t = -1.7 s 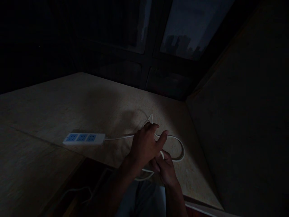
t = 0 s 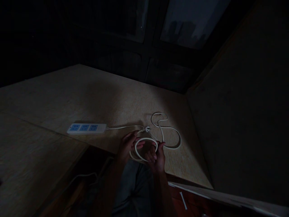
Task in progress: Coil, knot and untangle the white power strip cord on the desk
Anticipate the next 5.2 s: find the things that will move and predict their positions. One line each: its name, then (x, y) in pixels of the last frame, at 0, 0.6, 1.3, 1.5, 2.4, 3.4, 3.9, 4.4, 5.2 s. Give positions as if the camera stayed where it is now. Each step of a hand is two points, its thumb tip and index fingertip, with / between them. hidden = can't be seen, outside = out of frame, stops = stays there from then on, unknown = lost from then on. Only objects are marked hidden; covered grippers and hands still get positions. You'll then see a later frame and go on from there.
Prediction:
white power strip cord: (147, 139) (147, 139) (154, 144) (156, 146) (161, 148) (164, 131) (160, 131) (158, 141) (156, 142)
left hand: (139, 132)/(139, 132) (143, 134)/(143, 139) (160, 135)/(152, 140) (166, 140)/(154, 142) (183, 138)/(176, 137) (165, 151)/(160, 144) (150, 139)/(149, 143) (149, 138)/(150, 140) (144, 142)/(143, 143)
right hand: (163, 141)/(151, 145) (159, 145)/(163, 138) (162, 138)/(163, 129) (159, 146)/(159, 131) (170, 140)/(169, 139) (165, 143)/(162, 146) (161, 148)/(163, 146) (170, 145)/(164, 141) (168, 150)/(169, 159)

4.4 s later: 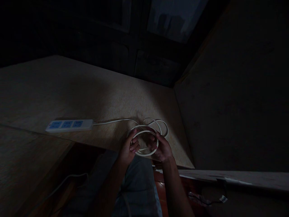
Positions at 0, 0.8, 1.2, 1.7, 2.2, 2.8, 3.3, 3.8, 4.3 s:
white power strip cord: (146, 131) (144, 133) (144, 133) (145, 138) (148, 144) (134, 143) (108, 124) (106, 119) (112, 118)
left hand: (136, 130)/(138, 132) (132, 134)/(131, 135) (134, 133)/(136, 135) (139, 135)/(139, 141) (142, 144)/(139, 149) (105, 130)/(103, 144) (56, 100)/(52, 109) (56, 95)/(54, 100) (72, 100)/(68, 104)
right hand: (156, 134)/(151, 131) (154, 139)/(156, 147) (156, 137)/(154, 143) (153, 142)/(148, 146) (150, 131)/(146, 136) (162, 129)/(161, 132) (168, 113)/(170, 112) (173, 123)/(169, 119) (175, 119)/(169, 123)

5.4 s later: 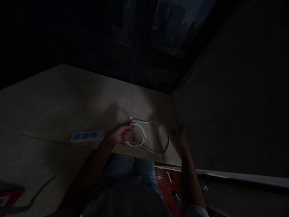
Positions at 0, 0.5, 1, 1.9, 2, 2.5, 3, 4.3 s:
white power strip cord: (144, 135) (143, 136) (143, 134) (141, 131) (141, 131) (142, 131) (142, 129) (142, 129)
left hand: (133, 121)/(127, 129) (148, 122)/(146, 134) (145, 120)/(150, 132) (136, 129)/(137, 134) (137, 131)/(138, 135) (139, 126)/(138, 133) (135, 129)/(138, 133) (136, 127)/(137, 134)
right hand: (171, 129)/(176, 123) (144, 134)/(140, 115) (147, 133)/(141, 115) (146, 129)/(146, 128) (145, 129)/(147, 129) (144, 136)/(145, 133) (147, 131)/(148, 131) (150, 129)/(148, 127)

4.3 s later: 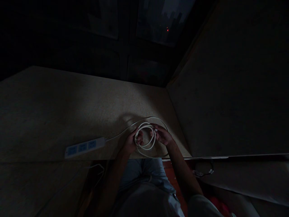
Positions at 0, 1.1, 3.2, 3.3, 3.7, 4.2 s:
white power strip cord: (145, 128) (144, 130) (143, 147) (143, 153) (147, 152) (152, 132)
left hand: (139, 127)/(141, 135) (136, 132)/(140, 131) (145, 142)/(142, 138) (147, 143)/(145, 136) (152, 148)/(152, 136) (152, 136)/(146, 127)
right hand: (155, 127)/(151, 125) (151, 137)/(150, 137) (142, 140)/(133, 132) (141, 141)/(129, 136) (147, 142)/(144, 135) (157, 133)/(158, 135)

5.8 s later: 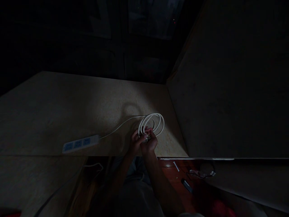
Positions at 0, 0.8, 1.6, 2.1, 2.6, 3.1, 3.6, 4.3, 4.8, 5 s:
white power strip cord: (148, 121) (144, 116) (143, 138) (143, 145) (144, 145) (146, 145) (147, 142) (148, 124) (142, 119) (140, 118)
left hand: (147, 135)/(146, 129) (134, 122)/(138, 127) (133, 118)/(144, 131) (134, 119)/(147, 127) unknown
right hand: (149, 130)/(146, 131) (146, 129)/(143, 130) (145, 140)/(136, 122) (139, 149)/(134, 128) (137, 145)/(138, 124) (138, 141)/(140, 135) (143, 136)/(147, 136) (164, 119)/(162, 126) (159, 124)/(153, 131) unknown

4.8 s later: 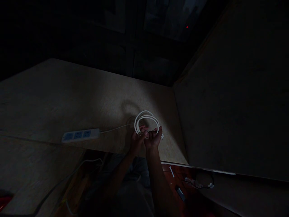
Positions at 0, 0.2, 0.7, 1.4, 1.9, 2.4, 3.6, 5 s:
white power strip cord: (146, 118) (144, 117) (143, 116) (143, 118) (142, 121) (141, 122) (134, 123) (125, 117)
left hand: (147, 132)/(144, 127) (141, 125)/(143, 127) (140, 121)/(141, 126) (141, 117)/(135, 125) (137, 116)/(137, 128) (133, 118)/(135, 131) unknown

